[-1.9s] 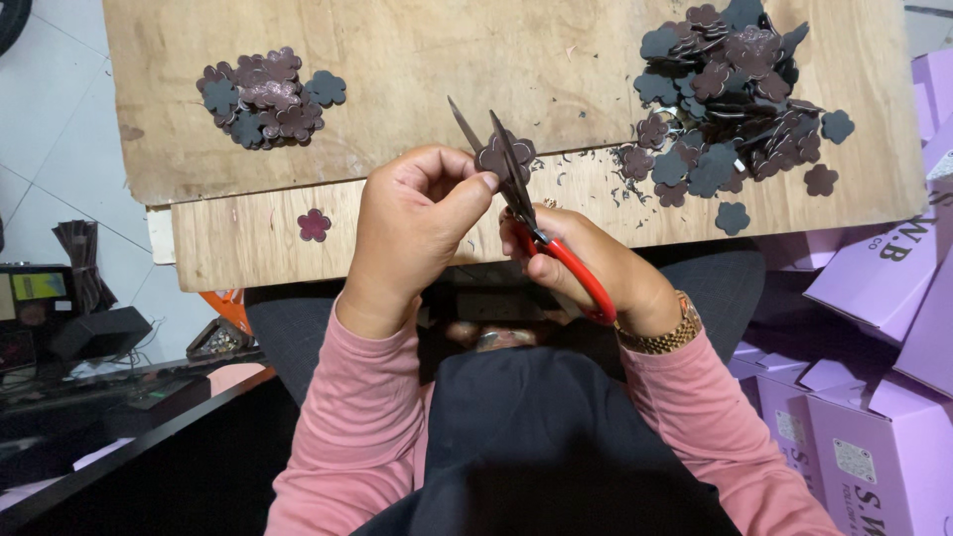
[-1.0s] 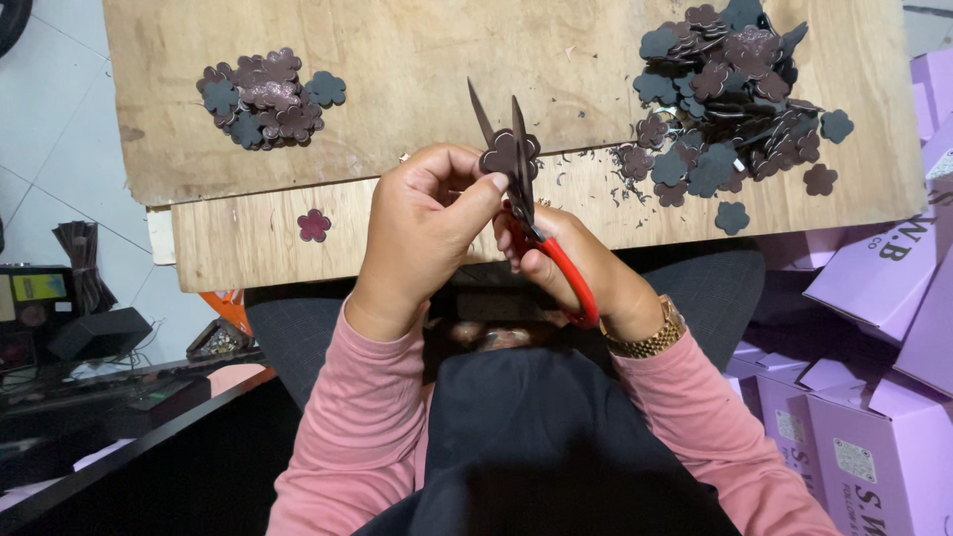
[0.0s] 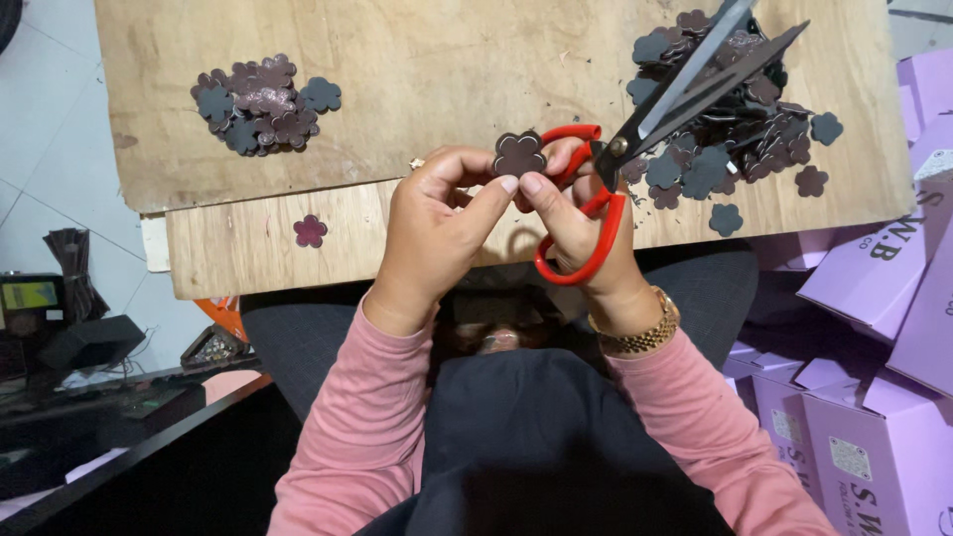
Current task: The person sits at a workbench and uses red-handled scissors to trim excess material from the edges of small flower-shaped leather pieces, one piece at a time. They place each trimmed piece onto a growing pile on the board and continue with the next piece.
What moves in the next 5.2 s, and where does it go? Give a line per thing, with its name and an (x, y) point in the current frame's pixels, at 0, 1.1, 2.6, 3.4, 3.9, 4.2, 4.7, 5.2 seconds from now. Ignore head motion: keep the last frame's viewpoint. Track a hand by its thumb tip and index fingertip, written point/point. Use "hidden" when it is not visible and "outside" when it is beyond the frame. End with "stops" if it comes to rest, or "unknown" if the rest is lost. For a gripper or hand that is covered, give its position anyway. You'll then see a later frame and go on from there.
red-handled scissors: (615, 150) (581, 168) (518, 214) (523, 206) (518, 207) (516, 213) (512, 223) (509, 216)
brown leather flower piece: (520, 155) (488, 159) (494, 158) (500, 148) (497, 138) (485, 147) (487, 162) (484, 157)
left hand: (508, 181)/(508, 172) (490, 167)/(485, 152) (488, 173)/(452, 127) (498, 173)/(473, 143) (486, 166)/(493, 169) (469, 169)/(472, 175) (471, 179)/(469, 189) (467, 173)/(469, 188)
right hand: (530, 182)/(549, 167) (517, 205)/(532, 194) (494, 263)/(494, 236) (509, 237)/(508, 245) (515, 249)/(497, 244) (512, 260)/(491, 251) (513, 269)/(507, 269) (517, 256)/(513, 269)

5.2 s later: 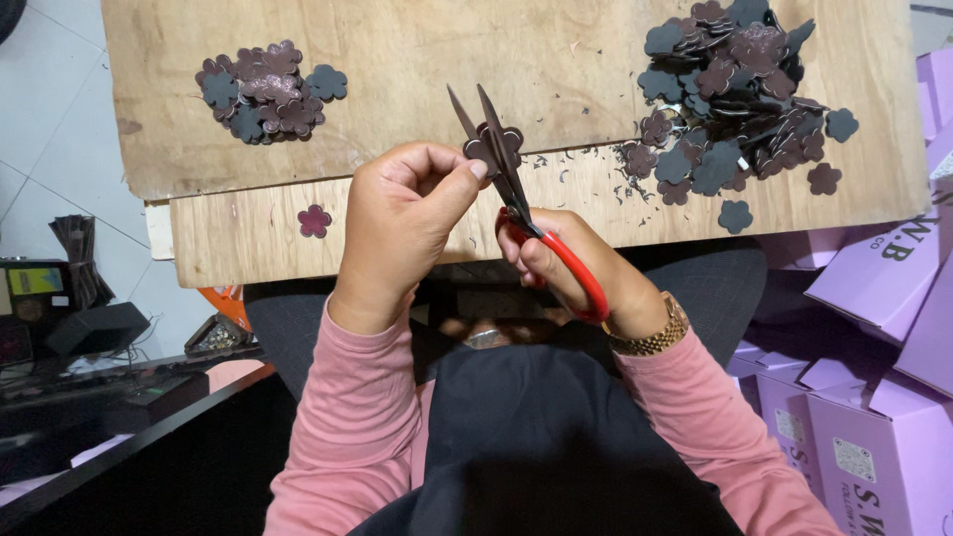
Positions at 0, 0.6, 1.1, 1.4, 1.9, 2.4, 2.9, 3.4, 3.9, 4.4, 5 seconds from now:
red-handled scissors: (517, 210) (519, 205) (621, 149) (615, 150) (637, 143) (527, 202) (522, 210) (522, 206) stops
brown leather flower piece: (493, 149) (496, 151) (519, 140) (517, 164) (503, 147) (475, 147) (488, 152) (493, 146) (488, 143) (486, 148) (498, 136)
left hand: (476, 166)/(477, 180) (482, 166)/(480, 177) (500, 165)/(504, 161) (510, 176)/(510, 165) (494, 157)/(503, 148) (472, 159)/(475, 140) (487, 165)/(460, 121) (491, 161)/(461, 120) (486, 159)/(455, 117) (482, 161)/(448, 113) (490, 162)/(495, 161)
right hand: (525, 250)/(520, 264) (505, 254)/(511, 247) (543, 196)/(548, 178) (529, 187)/(548, 166) (551, 179)/(570, 164) (496, 256)/(501, 229) (492, 265)/(492, 229) (492, 257)/(493, 223) (512, 244)/(501, 236) (511, 251)/(512, 248) (522, 242)/(505, 247)

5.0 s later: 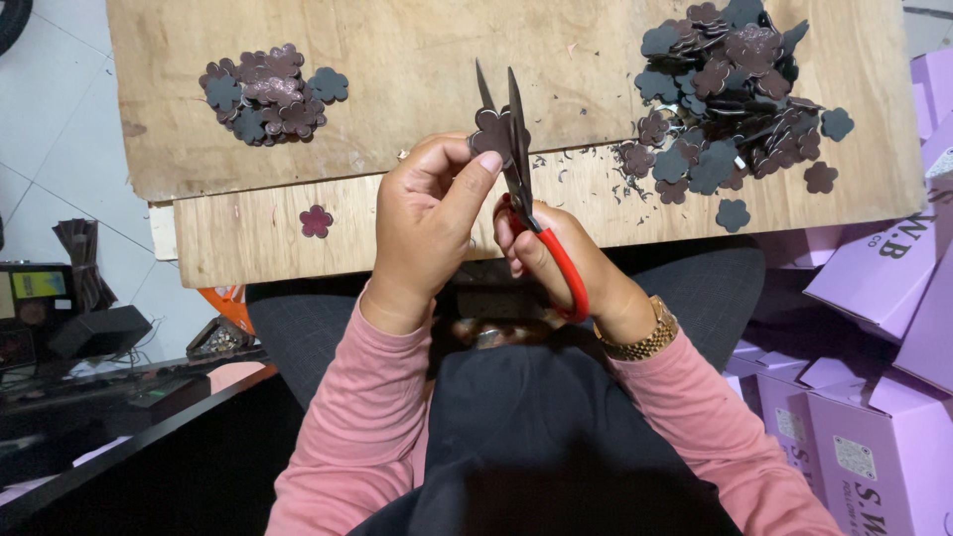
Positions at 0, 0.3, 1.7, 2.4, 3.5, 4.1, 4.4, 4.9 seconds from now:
red-handled scissors: (521, 201) (521, 202) (514, 224) (512, 217) (521, 209) (525, 212) (525, 212) (591, 171)
brown leather flower piece: (497, 136) (499, 144) (481, 167) (485, 164) (504, 156) stops
left hand: (490, 161)/(495, 161) (492, 169)/(494, 173) (473, 190)/(468, 198) (479, 185)/(477, 191) (490, 171)/(476, 167) (497, 183)/(485, 177) (496, 182)/(485, 175) (489, 175)/(478, 166)
right hand: (522, 240)/(505, 246) (523, 244)/(503, 249) (526, 271)/(512, 270) (522, 262)/(511, 268) (504, 270)/(501, 235) (518, 263)/(505, 237) (516, 263)/(506, 237) (521, 217)/(530, 195)

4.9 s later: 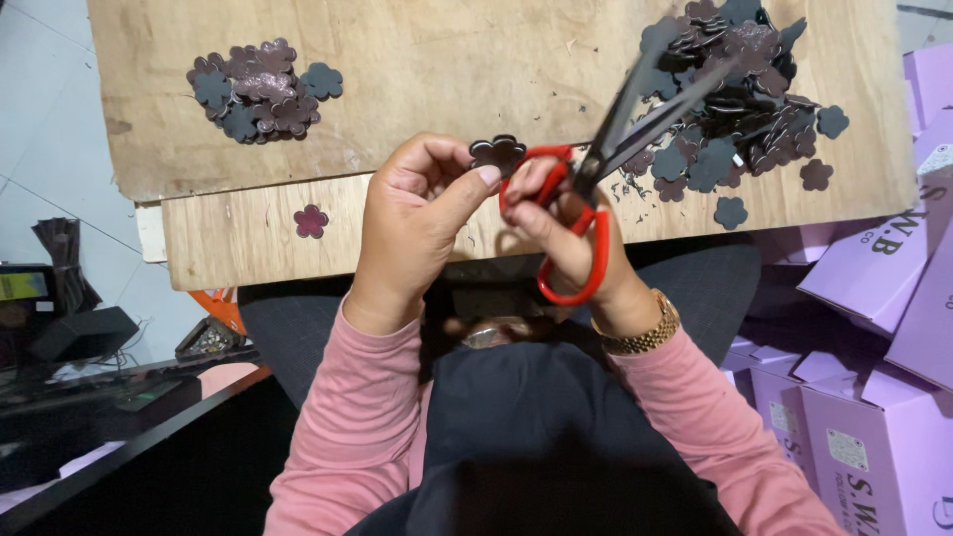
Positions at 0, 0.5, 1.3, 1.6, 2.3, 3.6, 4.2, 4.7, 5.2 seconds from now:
red-handled scissors: (590, 168) (603, 138) (583, 157) (530, 200) (516, 212) (510, 219) (511, 216) (511, 210) (508, 226)
brown leather flower piece: (497, 155) (497, 160) (470, 157) (461, 149) (487, 155) (476, 161) (483, 153) (488, 147) (463, 160)
left hand: (487, 172)/(475, 163) (497, 173)/(498, 169) (472, 162)/(470, 149) (457, 163)/(467, 146) (486, 174)/(465, 144) (467, 182)/(441, 151) (479, 175)/(481, 180) (479, 174)/(484, 177) (453, 176)/(452, 190)
right hand: (519, 215)/(527, 192) (516, 178)/(541, 154) (522, 191)/(539, 169) (499, 261)/(494, 222) (484, 265)/(490, 233) (504, 259)/(508, 258) (510, 253)/(498, 264) (511, 250)/(496, 260) (520, 277)/(496, 273)

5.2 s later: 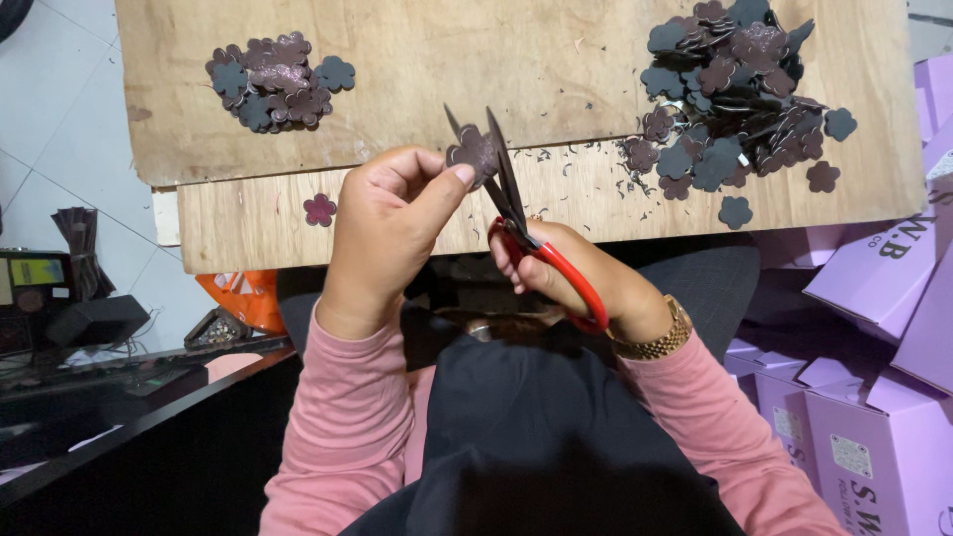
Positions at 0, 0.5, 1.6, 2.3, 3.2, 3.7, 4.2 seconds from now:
brown leather flower piece: (474, 155) (478, 168) (491, 174) (499, 171) (502, 156) (495, 162) (504, 169)
left hand: (463, 171)/(462, 185) (466, 186)/(461, 195) (473, 192)/(474, 197) (484, 190)/(489, 189) (489, 176)/(475, 171) (484, 179)/(470, 176) (493, 184)/(479, 180)
right hand: (525, 271)/(503, 269) (514, 287)/(506, 272) (531, 278)/(518, 278) (527, 275)/(504, 263) (509, 274)/(499, 238) (523, 275)/(493, 244) (517, 273)/(506, 245)

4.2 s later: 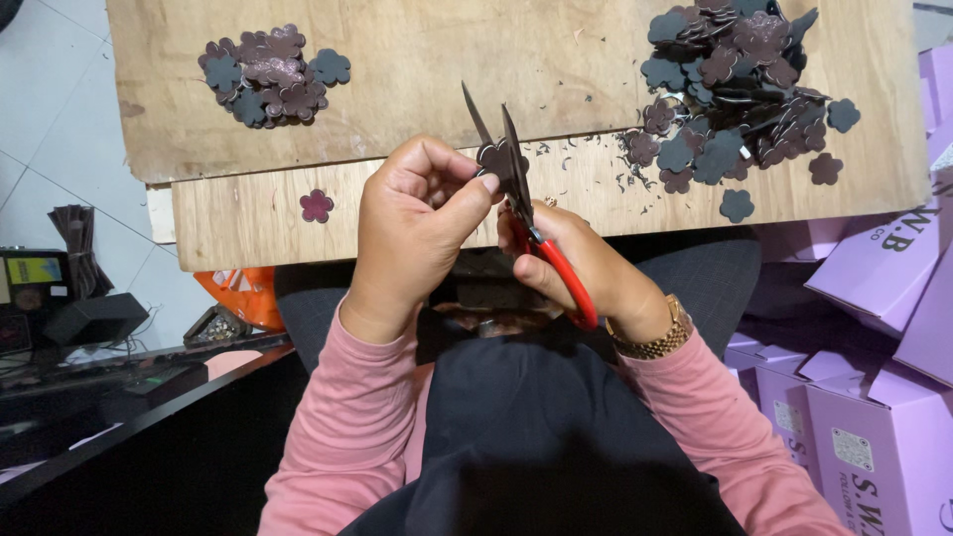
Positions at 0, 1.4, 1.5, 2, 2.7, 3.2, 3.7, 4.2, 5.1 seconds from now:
red-handled scissors: (524, 213) (630, 160) (632, 159) (613, 156) (556, 153) (545, 187) (516, 210) (534, 207) (522, 218)
brown leather flower piece: (502, 164) (524, 180) (527, 180) (484, 145) (487, 157) (478, 158) (467, 162) (495, 169) (491, 177)
left hand: (491, 179)/(477, 175) (510, 192)/(493, 188) (513, 191)/(496, 184) (473, 160)/(456, 157) (477, 169)/(467, 146) (469, 166)/(462, 147) (462, 167)/(462, 132) (492, 181)/(465, 134) (482, 173)/(478, 157)
right hand: (516, 269)/(505, 241) (543, 209)/(563, 188) (546, 207)/(563, 187) (549, 184)/(565, 171) (529, 205)/(557, 176) (541, 241)/(509, 204) (534, 268)/(489, 226) (543, 260)/(494, 216) (525, 274)/(487, 231)

